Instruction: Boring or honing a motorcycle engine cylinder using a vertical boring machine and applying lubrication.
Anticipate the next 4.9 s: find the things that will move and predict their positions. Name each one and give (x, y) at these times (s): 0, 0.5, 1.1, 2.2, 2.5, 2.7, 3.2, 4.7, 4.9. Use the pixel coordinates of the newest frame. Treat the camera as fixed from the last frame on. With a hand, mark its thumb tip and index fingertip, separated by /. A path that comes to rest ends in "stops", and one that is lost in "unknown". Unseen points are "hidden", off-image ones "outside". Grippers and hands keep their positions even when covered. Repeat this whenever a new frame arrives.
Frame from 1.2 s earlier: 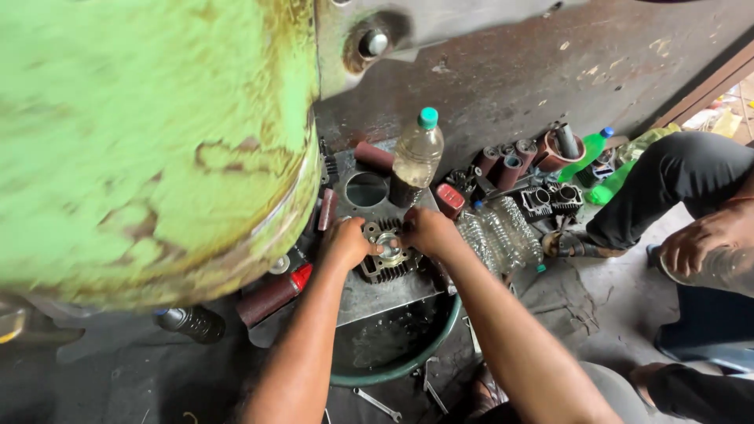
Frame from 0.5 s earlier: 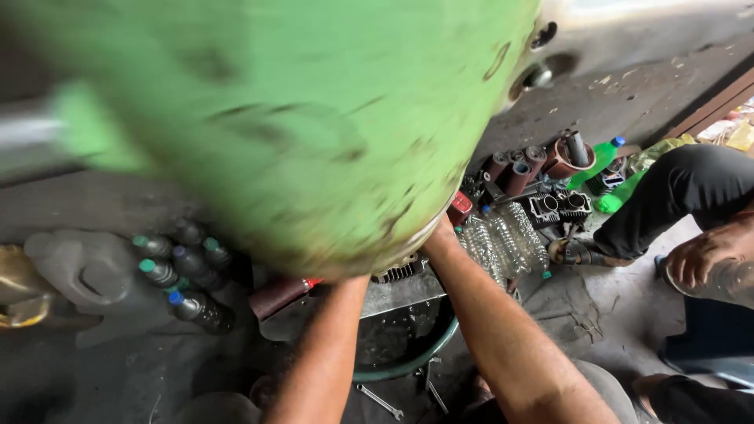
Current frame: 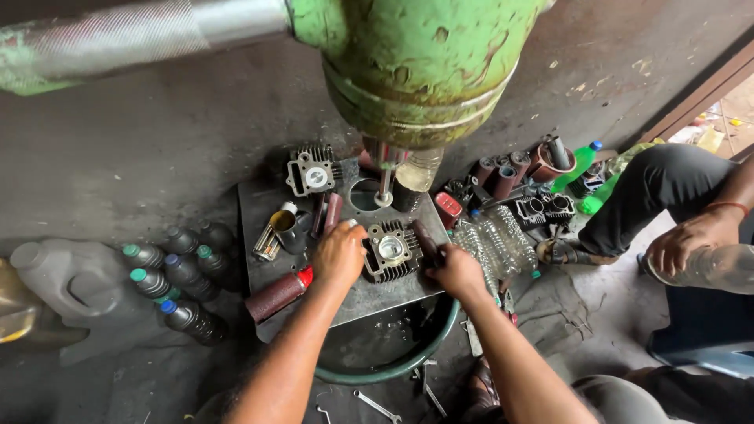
silver piston: (391, 247) (385, 248) (389, 235) (384, 225) (369, 257) (351, 290) (359, 284) stops
dark brown stick: (426, 244) (407, 325) hidden hidden hidden hidden (469, 247) (432, 205) (432, 205)
honing tool with red cap: (283, 293) (283, 293) (283, 293) (283, 293) (283, 293) (283, 293) (296, 287) (402, 316) (405, 317)
maroon sandpaper sleeve: (275, 298) (275, 298) (275, 298) (275, 298) (275, 298) (275, 298) (282, 293) (396, 337) (402, 335)
left hand: (361, 245)/(361, 235) (387, 264)/(384, 252) (394, 248)/(386, 248) (387, 237)/(380, 224) (374, 264)/(369, 258) (357, 298)/(352, 292) (306, 307)/(292, 272) (413, 324)/(412, 311) (424, 333)/(419, 311)
right hand: (431, 279)/(440, 249) (416, 314)/(438, 309) (400, 261)/(388, 250) (397, 257)/(376, 250) (418, 287)/(412, 283) (434, 301)/(441, 294) (494, 259)/(504, 253) (402, 284)/(394, 255) (398, 275)/(408, 278)

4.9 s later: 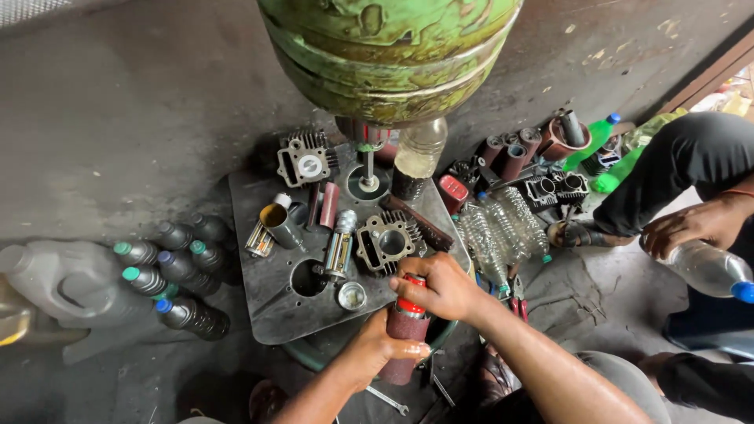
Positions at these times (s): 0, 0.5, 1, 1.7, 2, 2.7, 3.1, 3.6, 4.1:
honing tool with red cap: (406, 325) (413, 315) (401, 287) (377, 264) (395, 299) (458, 238) (437, 247) (406, 254) (413, 311)
maroon sandpaper sleeve: (403, 345) (410, 334) (395, 291) (380, 285) (394, 321) (416, 288) (438, 295) (416, 274) (410, 322)
left hand: (425, 351)/(420, 323) (436, 332)/(424, 300) (409, 302)/(398, 267) (410, 281)/(394, 250) (410, 324)/(417, 290) (427, 309)/(421, 273) (446, 293)/(459, 282) (419, 259)/(413, 240) (440, 322)/(435, 294)
right hand: (394, 286)/(407, 286) (403, 276)/(420, 274) (426, 272)/(421, 255) (397, 266)/(401, 263) (413, 300)/(392, 234) (462, 212)/(440, 211) (425, 238)/(427, 217) (464, 208)/(402, 213) (405, 254)/(418, 260)

